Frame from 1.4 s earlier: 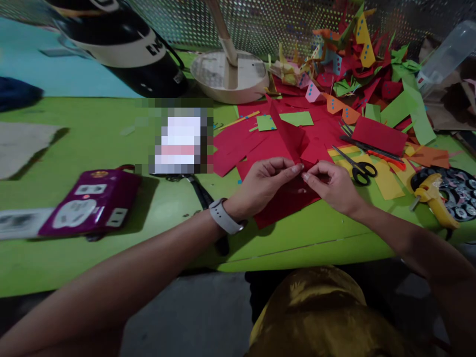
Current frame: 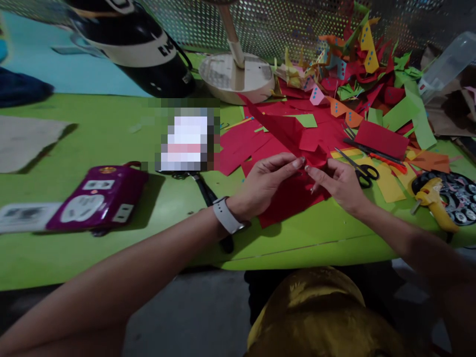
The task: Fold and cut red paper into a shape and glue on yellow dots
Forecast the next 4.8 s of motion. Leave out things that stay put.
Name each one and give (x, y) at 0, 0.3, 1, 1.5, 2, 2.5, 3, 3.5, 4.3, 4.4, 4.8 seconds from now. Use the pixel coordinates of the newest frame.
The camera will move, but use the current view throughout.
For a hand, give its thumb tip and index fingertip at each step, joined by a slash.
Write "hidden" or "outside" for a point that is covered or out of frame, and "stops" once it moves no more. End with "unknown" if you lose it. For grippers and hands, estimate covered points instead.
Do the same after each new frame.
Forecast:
folded red paper shape: (292, 137) (293, 137) (292, 140) (294, 139) (296, 141) (300, 146) (308, 169) (306, 172) (301, 152) (303, 151) (295, 156)
left hand: (307, 162)/(302, 162) (306, 163)/(299, 162) (302, 160)/(295, 159) (305, 163)/(298, 160) (303, 161)/(296, 160) (308, 170)/(299, 151) (302, 168)/(307, 166) (305, 173)/(309, 174) (267, 113)/(280, 142) (280, 128)/(291, 143) (297, 152)/(292, 152)
right hand: (306, 169)/(312, 173) (306, 170)/(311, 176) (306, 172)/(313, 180) (305, 172)/(313, 177) (314, 165)/(318, 176) (310, 167)/(317, 173) (318, 188)/(317, 194) (316, 172)/(313, 174) (311, 172)/(313, 173) (311, 169)/(313, 169) (310, 173)/(307, 171)

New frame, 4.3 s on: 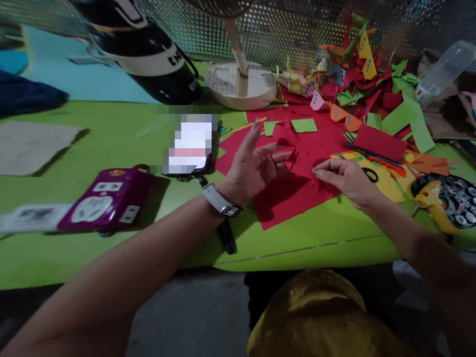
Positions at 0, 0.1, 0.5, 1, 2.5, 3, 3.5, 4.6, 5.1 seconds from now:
folded red paper shape: (301, 156) (303, 154) (295, 160) (295, 160) (295, 156) (296, 158) (295, 163) (294, 164) (290, 160)
left hand: (268, 118)/(281, 146) (281, 132)/(291, 146) (297, 156)/(293, 155) (301, 161)/(295, 161) (303, 164)/(304, 163) (308, 167)/(309, 168) (315, 173)/(308, 181) (311, 171)/(308, 176) (305, 160)/(301, 164)
right hand: (310, 175)/(312, 175) (310, 172)/(313, 172) (310, 176)/(307, 174) (308, 186)/(298, 185) (310, 170)/(315, 172) (309, 169)/(316, 173) (306, 172)/(315, 176) (307, 175)/(314, 179) (311, 169)/(312, 171)

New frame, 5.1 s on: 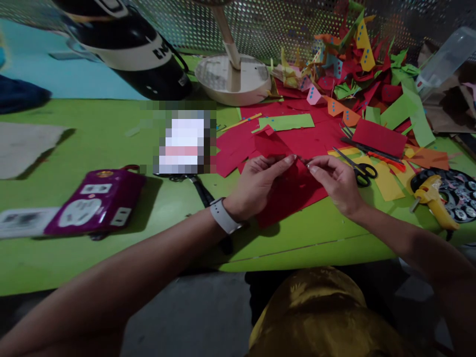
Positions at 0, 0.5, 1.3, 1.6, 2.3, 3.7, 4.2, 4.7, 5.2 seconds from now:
folded red paper shape: (286, 157) (285, 157) (285, 156) (285, 156) (291, 168) (293, 154) (306, 171) (315, 163) (306, 145)
left hand: (301, 157)/(297, 161) (302, 161)/(298, 160) (302, 159)/(295, 158) (300, 158)/(294, 158) (306, 165)/(301, 170) (306, 167)/(297, 160) (297, 160)/(295, 150) (313, 184)/(307, 160) (294, 159)/(288, 133)
right hand: (309, 166)/(310, 168) (298, 173)/(308, 178) (298, 174)/(304, 182) (295, 178)/(302, 183) (296, 179)/(306, 184) (308, 162)/(309, 172) (326, 158)/(320, 156) (335, 148)/(324, 142) (336, 154)/(331, 132)

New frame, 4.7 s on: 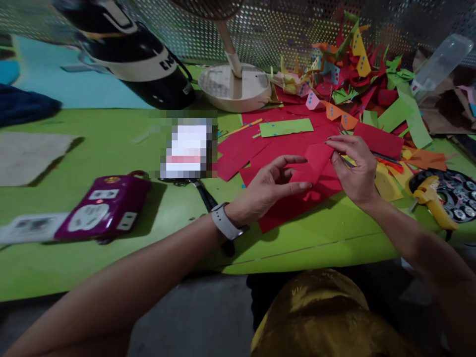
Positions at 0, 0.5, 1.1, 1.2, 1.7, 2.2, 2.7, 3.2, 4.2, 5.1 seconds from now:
folded red paper shape: (314, 166) (305, 148) (295, 160) (295, 161) (294, 159) (293, 148) (299, 149) (299, 149) (304, 145) (309, 155)
left hand: (312, 186)/(306, 163) (294, 162)/(288, 138) (277, 161)/(278, 140) (279, 159)/(279, 140) (278, 155)/(278, 131) (262, 135)/(275, 127) (283, 160)/(281, 135) (285, 158)/(281, 136) (286, 157)/(279, 133) (290, 164)/(307, 150)
right hand: (334, 151)/(323, 145) (334, 156)/(329, 135) (321, 157)/(316, 164) (315, 163)/(316, 171) (313, 172)/(318, 173) (321, 157)/(323, 159) (323, 151)/(325, 151) (324, 150)/(325, 143) (330, 148)/(333, 142) (327, 160)/(320, 151)

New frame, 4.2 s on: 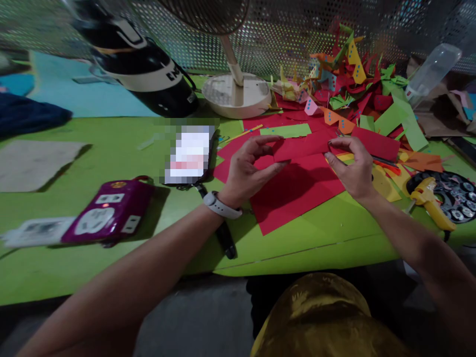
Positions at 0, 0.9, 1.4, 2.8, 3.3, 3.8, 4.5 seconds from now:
folded red paper shape: (302, 149) (307, 158) (311, 167) (304, 180) (303, 186) (299, 190) (300, 193)
left hand: (285, 161)/(279, 138) (289, 167)/(305, 153) (302, 188)/(307, 153) (291, 180)/(308, 171) (293, 183)/(304, 176) (296, 179)/(305, 174) (296, 189)/(304, 168)
right hand: (328, 151)/(330, 146) (324, 163)/(317, 154) (330, 166)/(322, 159) (313, 188)/(304, 187) (314, 189)/(306, 188) (309, 193)/(297, 190) (304, 200)/(296, 177)

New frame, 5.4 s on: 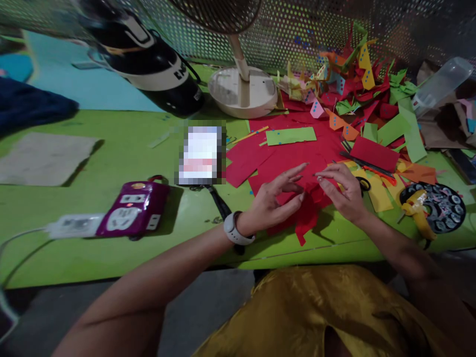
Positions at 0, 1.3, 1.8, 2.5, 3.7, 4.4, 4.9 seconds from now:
folded red paper shape: (309, 203) (306, 208) (306, 214) (306, 214) (304, 213) stops
left hand: (303, 196)/(311, 163) (311, 200)/(302, 210) (311, 206)/(303, 216) (311, 206)/(303, 216) (314, 202)/(306, 209) (312, 199)/(304, 209) (307, 200)/(306, 203)
right hand: (321, 180)/(314, 177) (311, 186)/(313, 188) (310, 194)/(315, 197) (311, 192)/(313, 195) (310, 190)/(315, 193) stops

